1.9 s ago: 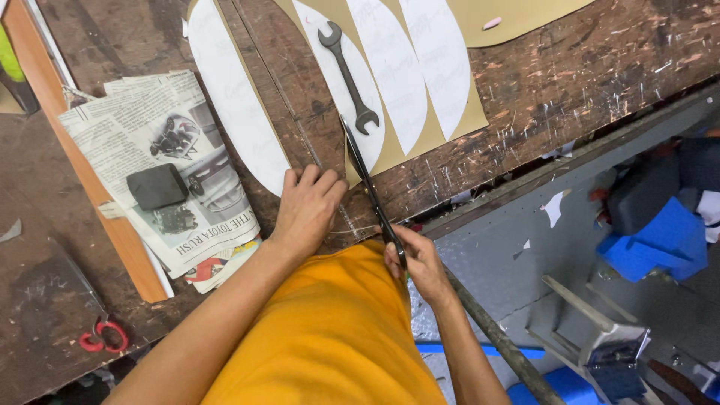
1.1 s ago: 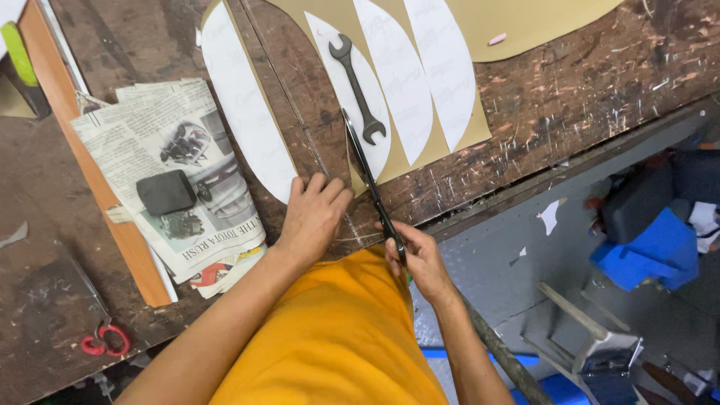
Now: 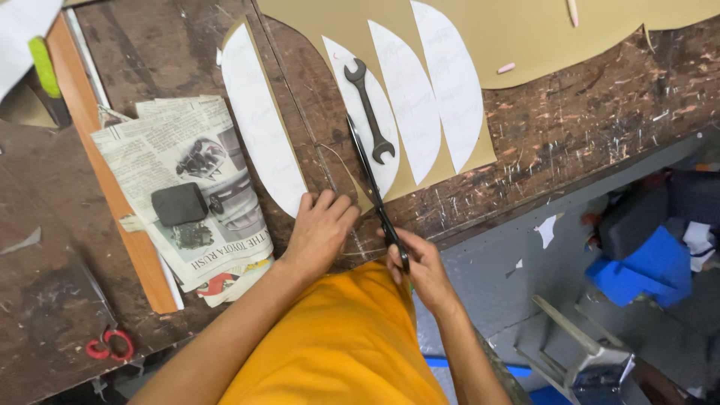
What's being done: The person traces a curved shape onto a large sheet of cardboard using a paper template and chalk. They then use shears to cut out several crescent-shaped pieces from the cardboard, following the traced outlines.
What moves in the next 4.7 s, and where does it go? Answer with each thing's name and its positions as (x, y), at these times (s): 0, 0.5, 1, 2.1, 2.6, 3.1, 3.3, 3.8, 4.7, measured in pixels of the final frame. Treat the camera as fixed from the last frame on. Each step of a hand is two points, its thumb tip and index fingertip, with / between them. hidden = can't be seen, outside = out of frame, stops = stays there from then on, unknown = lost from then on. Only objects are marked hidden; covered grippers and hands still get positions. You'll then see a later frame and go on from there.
large black shears: (377, 199) (370, 181) (367, 171) (372, 182) (367, 170) (364, 154) (360, 155) (363, 153) (357, 139)
right hand: (390, 251)/(380, 237) (382, 231)/(371, 218) (377, 221)/(370, 208) (388, 230)/(374, 219) (379, 216)/(370, 202) (373, 207)/(366, 192) (371, 207)/(364, 193) (378, 206)/(366, 194) (368, 193)/(361, 177)

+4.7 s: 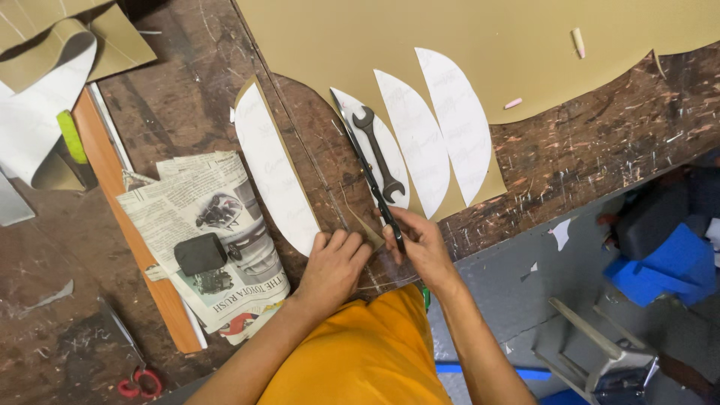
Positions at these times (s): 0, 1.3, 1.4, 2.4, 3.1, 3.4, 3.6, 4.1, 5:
large black shears: (370, 175) (430, 253) (413, 269) (364, 280) (363, 279) (365, 282) (371, 274) (374, 269) (390, 262)
left hand: (358, 265)/(365, 251) (377, 206)/(387, 180) (379, 210)/(390, 180) (406, 203)/(423, 169) (406, 204)/(426, 169) (406, 204)/(423, 169) (404, 204)/(421, 169) (403, 202)/(420, 167) (399, 201)/(417, 166)
right hand: (384, 227)/(375, 211) (422, 302)/(413, 294) (408, 317)/(400, 306) (350, 322)/(335, 304) (344, 320)/(335, 305) (351, 322)/(340, 304) (355, 314)/(345, 297) (358, 308)/(352, 292) (378, 305)/(372, 288)

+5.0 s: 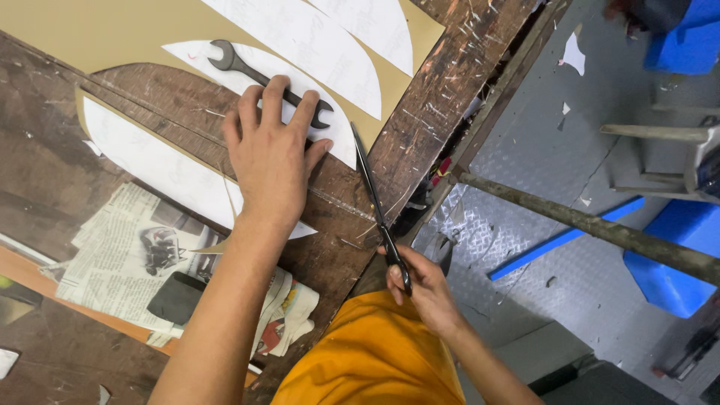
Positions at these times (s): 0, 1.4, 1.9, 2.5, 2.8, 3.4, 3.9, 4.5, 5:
large black shears: (378, 214) (388, 193) (386, 186) (389, 172) (385, 160) (385, 150) (398, 147) (393, 140) (397, 123)
left hand: (327, 147)/(311, 94) (324, 154)/(310, 102) (322, 163)/(247, 110) (325, 171)/(248, 122) (328, 176)/(252, 125) (328, 180)/(258, 128) (324, 169)/(248, 126) (329, 170)/(261, 109) (341, 167)/(249, 124)
right hand: (389, 267)/(379, 250) (416, 241)/(403, 229) (419, 233)/(406, 219) (434, 216)/(413, 204) (434, 205)/(415, 194) (432, 189)/(417, 179) (447, 186)/(431, 177) (443, 173)/(431, 165) (452, 149)/(437, 142)

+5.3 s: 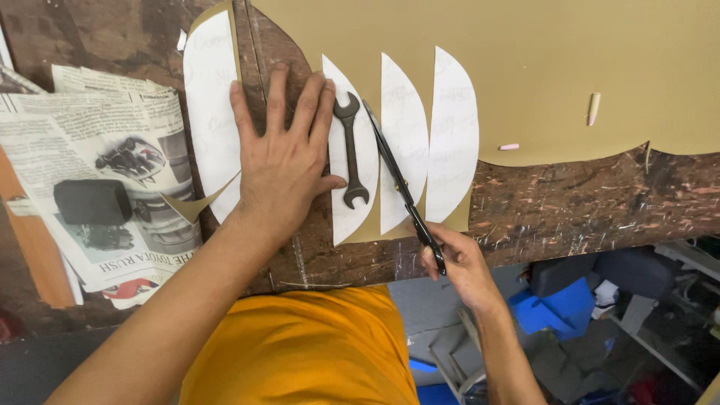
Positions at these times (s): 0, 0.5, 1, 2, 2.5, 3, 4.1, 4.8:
large black shears: (403, 189) (405, 176) (403, 157) (396, 112) (380, 92) (487, 138) (449, 256) (546, 217)
long tapered tan cardboard scrap: (190, 209) (190, 209) (190, 209) (190, 209) (190, 209) (190, 209) (163, 241) hidden
left hand: (340, 192)/(325, 88) (340, 194)/(327, 87) (341, 193)/(325, 89) (342, 190)/(331, 90) (343, 190)/(330, 91) (336, 152)/(308, 77) (192, 194)/(193, 165) (190, 195)/(181, 173)
right hand: (422, 252)/(414, 226) (429, 238)/(421, 214) (435, 218)/(424, 196) (450, 172)/(437, 153) (444, 150)/(434, 123) (509, 209)/(489, 189) (461, 292)/(443, 266) (558, 255)/(537, 233)

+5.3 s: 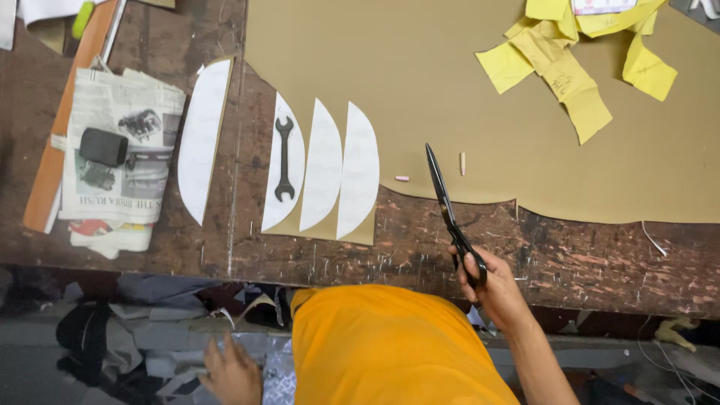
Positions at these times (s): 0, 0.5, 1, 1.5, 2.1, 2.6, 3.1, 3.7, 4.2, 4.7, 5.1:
large black shears: (449, 216) (477, 217) (475, 227) (478, 223) (508, 199) stops
dark open-ended wrench: (285, 159) (285, 159) (291, 138) (271, 154) (286, 155) (286, 155) (286, 155) (286, 155) (286, 165) (325, 174) (340, 175)
crescent cardboard piece with white template: (283, 163) (283, 163) (294, 141) (272, 155) (288, 168) stops
left hand: (242, 340)/(225, 324) (293, 167)/(270, 150) (290, 152)/(276, 144) (260, 162)/(255, 156) (355, 210)/(359, 147) (354, 208)/(357, 145) (350, 207)/(356, 146) (294, 162)/(283, 139) (289, 164)/(276, 161) (328, 168)/(318, 168) (343, 167)/(333, 166)
right hand: (468, 256)/(451, 250) (484, 258)/(469, 250) (478, 269)/(463, 261) (479, 262)/(466, 253) (484, 242)/(506, 229) (381, 229)/(397, 200) (375, 229)/(388, 201) (415, 235)/(426, 216) (412, 239)/(420, 221) (405, 241)/(413, 223) (406, 245)/(412, 227)

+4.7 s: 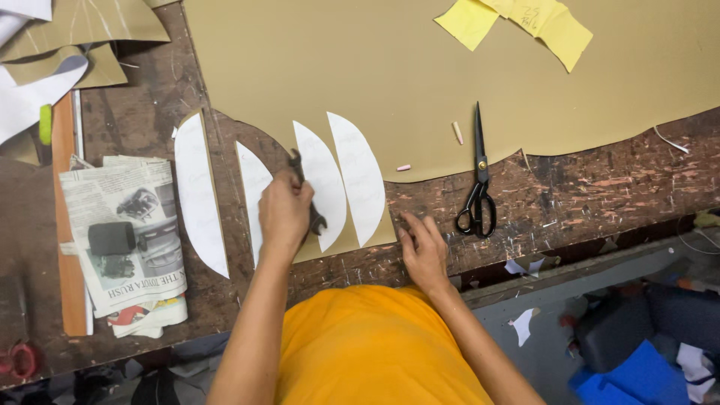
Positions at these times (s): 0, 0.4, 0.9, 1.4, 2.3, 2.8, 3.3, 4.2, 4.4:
large black shears: (481, 172) (481, 172) (481, 172) (483, 151) (377, 304) (365, 292) (364, 292) (357, 259) (357, 250)
dark open-ended wrench: (306, 192) (321, 187) (343, 178) stops
left hand: (307, 185)/(298, 189) (321, 180)/(311, 182) (298, 241)/(293, 228) (327, 249)/(313, 232) (331, 248)/(332, 255) stops
right hand: (402, 231)/(404, 212) (403, 235)/(404, 216) (490, 204)/(511, 186) (479, 207)/(499, 196) (398, 375)/(381, 364) (373, 357)/(364, 341) (375, 360)/(364, 340) (370, 328)/(358, 307) (369, 318)/(358, 299)

